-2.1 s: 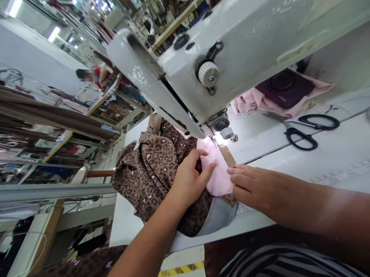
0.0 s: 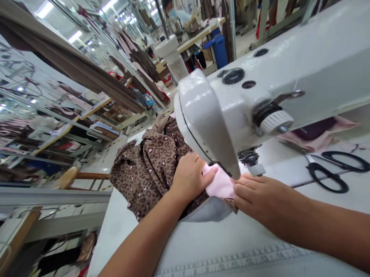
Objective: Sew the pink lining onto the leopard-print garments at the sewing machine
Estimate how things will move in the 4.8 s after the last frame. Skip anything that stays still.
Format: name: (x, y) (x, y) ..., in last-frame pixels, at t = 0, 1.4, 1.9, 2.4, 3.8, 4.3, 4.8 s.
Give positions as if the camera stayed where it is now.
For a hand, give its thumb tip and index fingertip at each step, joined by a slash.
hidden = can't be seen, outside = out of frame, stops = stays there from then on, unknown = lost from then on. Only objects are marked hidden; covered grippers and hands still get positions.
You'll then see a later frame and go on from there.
leopard-print garment with pink lining: (165, 165) (171, 187) (181, 188) (173, 197) (180, 190) (177, 189) (176, 190)
left hand: (214, 167)/(205, 170) (217, 225)/(205, 229) (162, 128)/(161, 130) (116, 151)/(127, 146) (169, 199)/(171, 200) (241, 209)/(237, 200) (225, 202)/(222, 203)
right hand: (246, 204)/(234, 209) (251, 207)/(256, 228) (257, 212)/(246, 206) (253, 210)/(241, 217) unknown

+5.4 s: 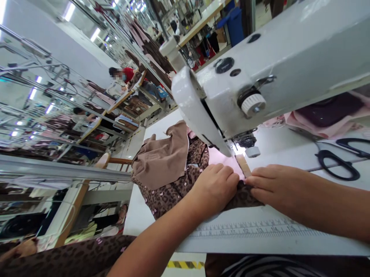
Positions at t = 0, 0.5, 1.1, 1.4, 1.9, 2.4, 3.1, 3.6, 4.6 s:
left hand: (237, 181)/(232, 186) (238, 183)/(235, 183) (241, 183)/(234, 187) (240, 185)/(234, 189) (254, 207)/(238, 185) (234, 177)/(231, 179) (234, 176)/(232, 174) (237, 185)/(235, 187) (239, 186)/(241, 186)
right hand: (265, 191)/(254, 200) (265, 193)/(251, 195) (267, 197)/(253, 202) (266, 189)/(252, 198) (266, 176)/(241, 179) (270, 177)/(244, 180) (268, 182)/(243, 180) (263, 189)/(240, 180) (246, 208)/(245, 188)

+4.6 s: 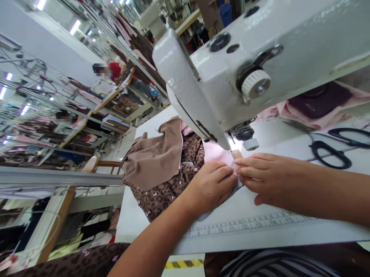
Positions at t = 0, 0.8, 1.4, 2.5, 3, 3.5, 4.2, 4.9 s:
leopard-print garment with pink lining: (178, 167) (174, 167) (174, 164) (170, 154) stops
left hand: (237, 182)/(238, 181) (233, 183)/(236, 185) (231, 180)/(236, 181) (225, 161)/(234, 161) (228, 165)/(231, 164) (229, 164)/(229, 165) (228, 164)/(231, 164) (227, 162)/(231, 161)
right hand: (244, 204)/(242, 184) (249, 214)/(243, 185) (246, 212)/(242, 183) (237, 186)/(237, 168) (235, 175)/(242, 168) (236, 170)/(235, 163) (234, 168)/(239, 165) (237, 164)/(244, 164)

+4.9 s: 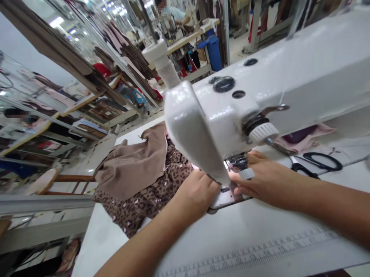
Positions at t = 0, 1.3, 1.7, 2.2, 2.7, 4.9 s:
leopard-print garment with pink lining: (159, 175) (156, 170) (156, 170) (153, 173) (125, 241) (118, 276)
left hand: (220, 186)/(223, 184) (211, 175)/(214, 175) (212, 174)/(216, 171) (211, 171)/(209, 176) outside outside
right hand: (229, 187)/(236, 186) (232, 179)/(238, 186) (233, 182)/(228, 181) (233, 184)/(225, 181) (208, 265)/(185, 256) outside

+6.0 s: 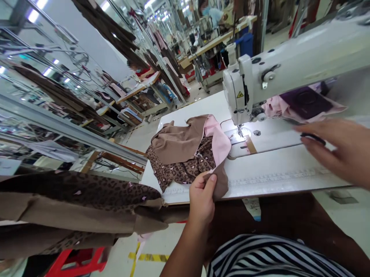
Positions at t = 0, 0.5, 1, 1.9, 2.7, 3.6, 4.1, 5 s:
black-handled scissors: hidden (314, 134) (293, 146) (242, 176) (242, 176) (238, 173) (240, 175) (233, 176)

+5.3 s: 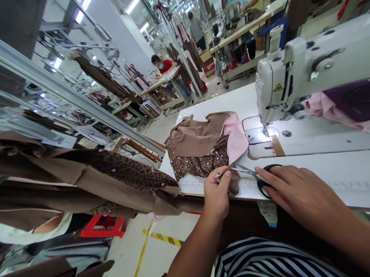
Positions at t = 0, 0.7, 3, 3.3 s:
black-handled scissors: (256, 175) (255, 174) (353, 149) (353, 149)
right hand: (267, 182)/(256, 171) (269, 179)/(255, 170) (270, 176)/(244, 166) (265, 185)/(236, 172)

